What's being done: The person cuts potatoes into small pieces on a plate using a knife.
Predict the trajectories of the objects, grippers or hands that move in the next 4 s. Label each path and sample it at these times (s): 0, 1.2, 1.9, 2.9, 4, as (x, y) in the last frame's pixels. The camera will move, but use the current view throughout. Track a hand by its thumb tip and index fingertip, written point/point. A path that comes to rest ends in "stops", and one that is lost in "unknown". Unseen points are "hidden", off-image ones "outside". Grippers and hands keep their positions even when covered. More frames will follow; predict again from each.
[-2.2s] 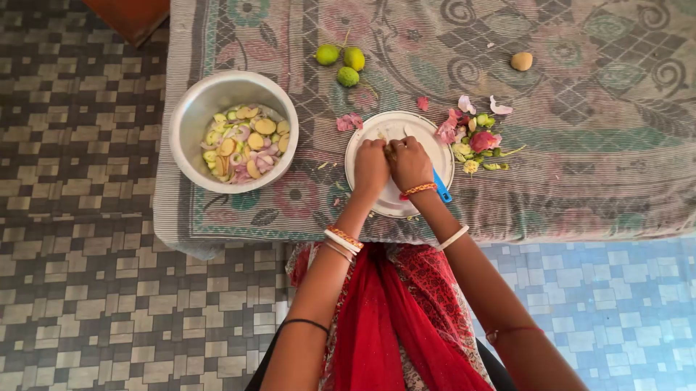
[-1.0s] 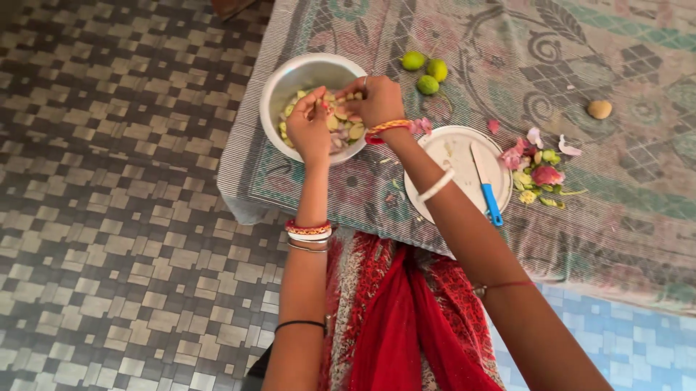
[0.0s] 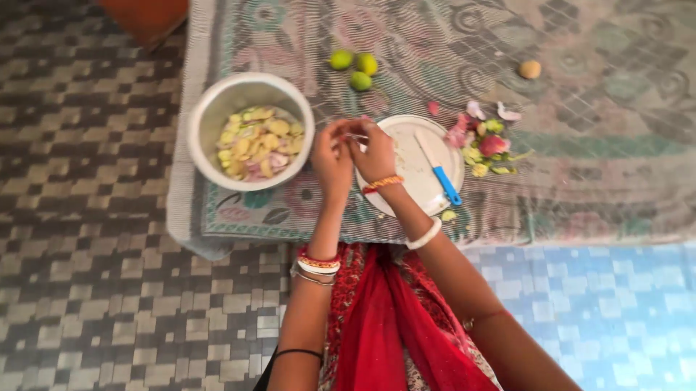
blue-handled knife: (438, 169) (438, 169) (457, 180) (445, 195) (437, 198)
small brown potato: (530, 70) (514, 75) (449, 166) stops
left hand: (346, 138)/(341, 122) (420, 167)/(421, 160) (445, 181)/(439, 161) (433, 188)/(432, 168) (427, 187)/(431, 168)
right hand: (346, 139)/(345, 127) (508, 76)/(514, 74) (463, 190)/(466, 176) (448, 201)/(452, 198) (439, 207)/(449, 209)

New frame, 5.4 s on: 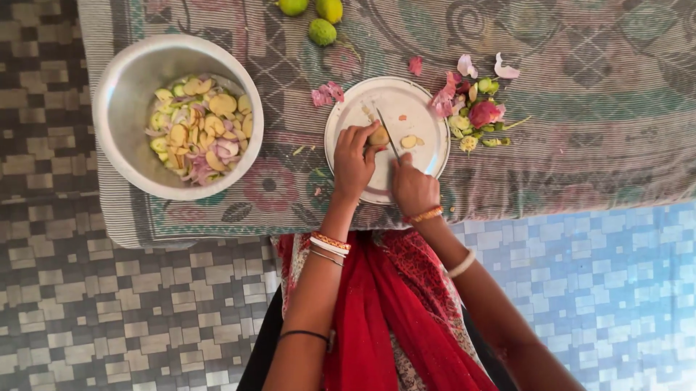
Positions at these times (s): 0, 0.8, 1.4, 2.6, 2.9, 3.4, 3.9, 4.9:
right hand: (394, 163)/(405, 166) (394, 167)/(405, 170) (389, 155)/(401, 155) (390, 155)/(401, 151) (396, 172)/(407, 164) (390, 170)/(401, 172) (390, 162)/(401, 166) (388, 153)/(399, 155)

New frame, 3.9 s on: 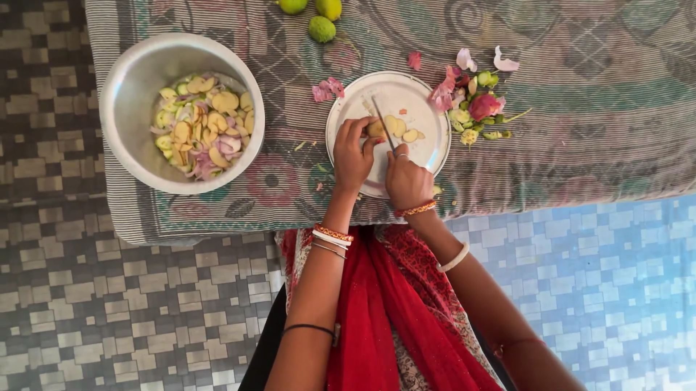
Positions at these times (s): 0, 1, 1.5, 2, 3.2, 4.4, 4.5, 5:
blue-handled knife: (389, 139) (385, 130) (398, 162) (390, 147) (390, 146) (385, 134) (387, 144) (391, 149)
right hand: (389, 153)/(400, 158) (386, 145)/(397, 147) (404, 184)/(415, 184) (390, 162)/(403, 164) (390, 160)/(402, 162) (386, 152)/(396, 151) (390, 164)/(401, 162) (394, 167)/(406, 169)

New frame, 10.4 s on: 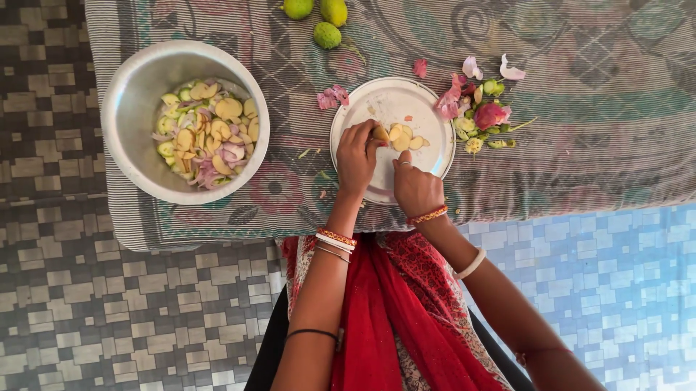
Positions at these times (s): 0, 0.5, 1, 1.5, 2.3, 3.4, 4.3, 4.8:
blue-handled knife: (391, 146) (390, 140) (428, 161) (439, 142) hidden (434, 140) stops
small brown potato: (380, 134) (379, 130) (376, 128) hidden hidden (383, 116) (379, 137) (379, 137)
handful of potato slices: (403, 138) (403, 138) (408, 138) (417, 148) (409, 114) (390, 119) (386, 105) (258, 138)
small potato end piece: (425, 142) (425, 142) hidden hidden (415, 122) hidden hidden (449, 135)
left hand: (380, 138)/(374, 121) (378, 136)/(375, 120) (385, 135)/(372, 115) (402, 154)/(404, 130) (404, 117)/(403, 100) (376, 94)/(383, 100) (379, 101)/(376, 86) (256, 129)/(253, 122)
right hand: (394, 165)/(407, 163) (392, 159)/(402, 155) (426, 179)/(437, 179) (434, 155)/(450, 145) (412, 129)/(420, 116) (446, 121)/(452, 107) (399, 94)/(399, 90) (279, 116)/(279, 111)

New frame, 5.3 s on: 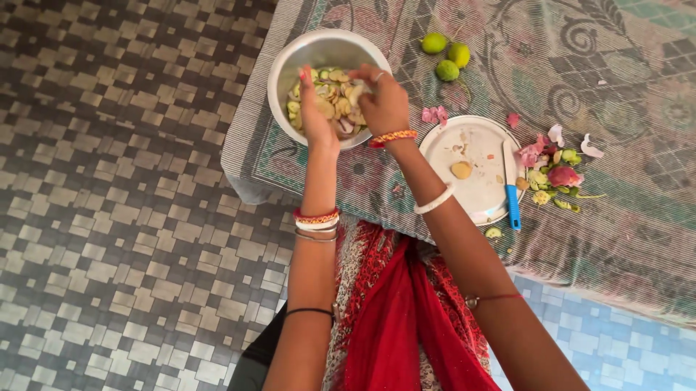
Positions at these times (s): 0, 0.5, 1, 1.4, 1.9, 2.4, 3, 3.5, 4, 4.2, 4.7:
blue-handled knife: (510, 186) (510, 186) (505, 190) (506, 189) (482, 171) (486, 181) (482, 188) (489, 181) (478, 180) (483, 180) (484, 194)
small brown potato: (461, 171) (461, 171) (459, 183) (466, 180) (466, 176) (470, 178) stops
handful of potato slices: (337, 105) (349, 96) hidden hidden hidden hidden hidden hidden hidden hidden hidden
left hand: (300, 80)/(310, 65) (362, 109)/(349, 94) (462, 186)/(473, 179) (468, 190)/(474, 170) (468, 184)/(474, 164) (468, 184)/(477, 166) (473, 185)/(474, 168) (472, 190)/(475, 170) (470, 187)/(473, 177) (471, 188)/(479, 172) (472, 191)/(478, 172)
right hand: (368, 95)/(357, 74) (356, 117)/(353, 105) (502, 199)/(506, 192) (500, 196)/(508, 186) (478, 181)/(484, 170) (479, 186)/(487, 182) (477, 197)/(481, 194) (480, 188)/(486, 184) (470, 194)/(479, 183) (474, 189)/(482, 184) (483, 204)/(483, 202)

